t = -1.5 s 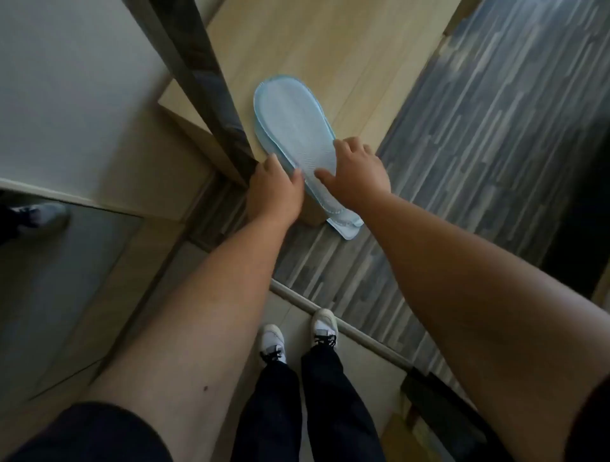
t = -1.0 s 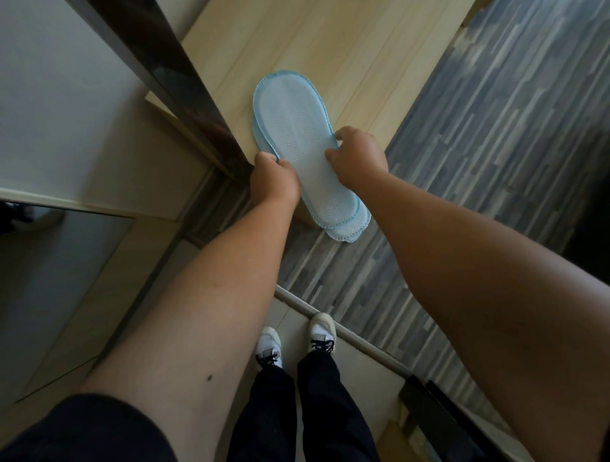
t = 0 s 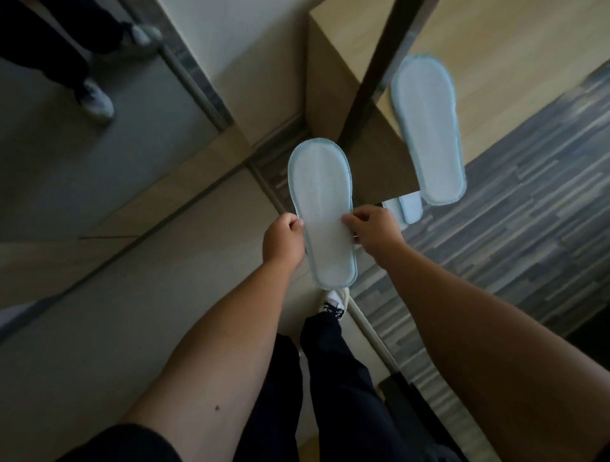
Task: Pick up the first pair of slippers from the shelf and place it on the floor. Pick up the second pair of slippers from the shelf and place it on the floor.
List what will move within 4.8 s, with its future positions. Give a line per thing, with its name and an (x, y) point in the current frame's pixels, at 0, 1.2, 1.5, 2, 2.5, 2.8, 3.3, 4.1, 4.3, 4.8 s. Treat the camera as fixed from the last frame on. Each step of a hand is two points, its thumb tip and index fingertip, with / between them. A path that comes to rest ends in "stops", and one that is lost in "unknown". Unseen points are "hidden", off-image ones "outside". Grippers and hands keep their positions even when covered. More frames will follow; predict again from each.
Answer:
blue slipper with white sole: (324, 213) (234, 231) (251, 211) (256, 205) (255, 205) (251, 200) stops
left hand: (298, 220)/(303, 228) (218, 234)/(225, 233) (237, 215)/(242, 218) (241, 209)/(245, 212) (238, 207)/(237, 207) (234, 218)/(228, 216) (207, 240)/(189, 209) (345, 198)/(331, 152) (387, 176)/(373, 129) (418, 134)/(397, 124)
right hand: (343, 215)/(344, 221) (254, 223)/(260, 219) (263, 205)/(263, 207) (263, 198)/(265, 200) (264, 196)/(269, 198) (269, 206)/(276, 213) (239, 227)/(252, 193) (384, 198)/(418, 160) (419, 177)/(454, 140) (440, 136)/(468, 119)

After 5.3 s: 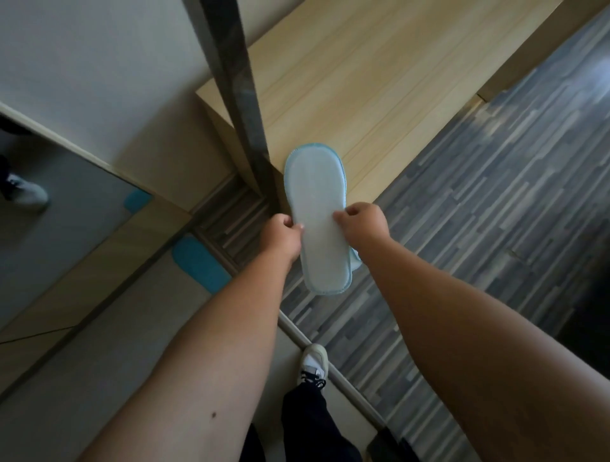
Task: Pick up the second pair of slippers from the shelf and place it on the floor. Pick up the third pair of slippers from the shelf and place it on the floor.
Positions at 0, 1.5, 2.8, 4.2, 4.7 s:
blue slipper with white sole: (319, 219) (136, 348) (165, 306) stops
left hand: (303, 224)/(298, 223) (115, 355)/(125, 348) (144, 313)/(148, 315) (267, 372)/(265, 332) (344, 353)/(338, 315)
right hand: (337, 212)/(339, 220) (135, 335)/(146, 329) (170, 291)/(178, 290) (291, 369)/(314, 333) (370, 356)/(393, 325)

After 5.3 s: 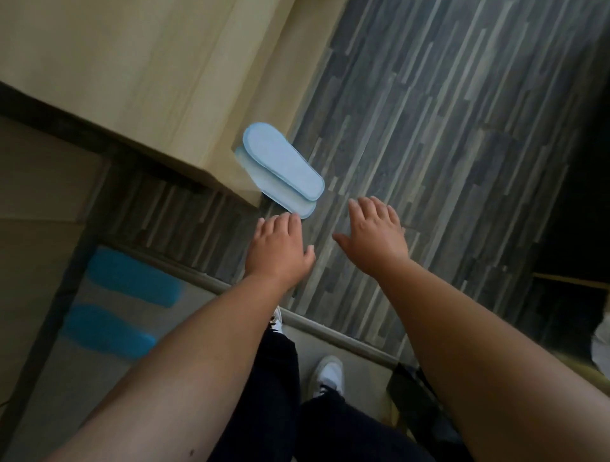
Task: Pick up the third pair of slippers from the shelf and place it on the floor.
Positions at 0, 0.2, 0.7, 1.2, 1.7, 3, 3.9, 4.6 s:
blue slipper with white sole: (283, 161) (283, 161) (283, 161) (287, 162) (339, 190) (61, 444) outside outside
left hand: (309, 244)/(293, 211) (306, 224)/(290, 198) (287, 177)/(277, 182) (279, 168)/(280, 176) (318, 194)/(317, 198) outside outside outside
right hand: (335, 230)/(353, 195) (326, 208)/(341, 177) (307, 170)/(315, 154) (303, 157)/(301, 160) (356, 197)/(357, 200) (86, 423)/(90, 429) outside outside

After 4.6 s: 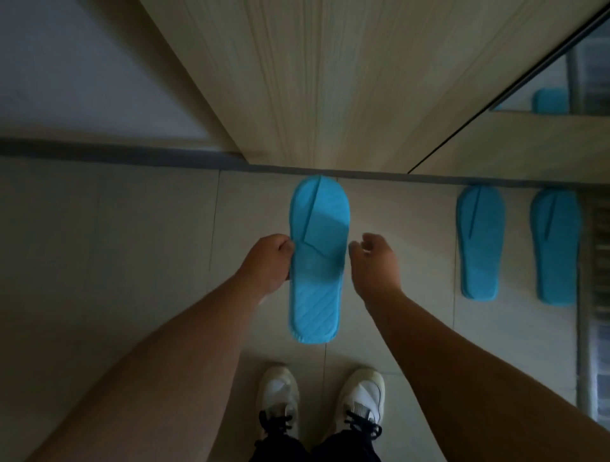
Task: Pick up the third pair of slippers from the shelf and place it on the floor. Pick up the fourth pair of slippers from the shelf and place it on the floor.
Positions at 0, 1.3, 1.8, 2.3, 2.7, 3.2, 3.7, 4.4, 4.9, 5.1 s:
blue slipper with white sole: (318, 258) (312, 233) (318, 219) stops
left hand: (291, 242)/(298, 255) (288, 223)/(288, 232) (293, 243)/(285, 246) (381, 331)/(379, 261) (535, 396)/(550, 315) outside outside outside outside outside
right hand: (352, 243)/(358, 236) (335, 224)/(330, 228) (353, 262)/(358, 259) (443, 337)/(484, 297) (602, 446)/outside outside outside outside outside outside

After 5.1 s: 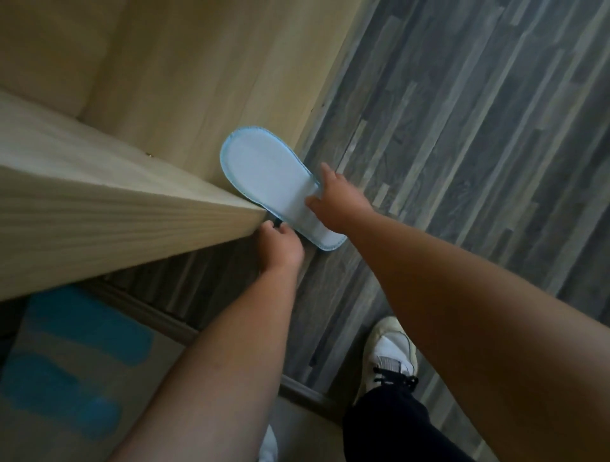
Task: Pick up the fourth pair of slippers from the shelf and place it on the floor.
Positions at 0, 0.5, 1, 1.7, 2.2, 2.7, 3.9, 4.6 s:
blue slipper with white sole: (282, 188) (338, 249) (323, 415) outside outside outside outside outside
left hand: (281, 222)/(272, 221) (306, 264)/(310, 262) (264, 417)/(263, 437) outside outside outside outside outside
right hand: (307, 195)/(323, 162) (377, 250)/(375, 262) (365, 436)/(358, 450) outside outside outside outside outside

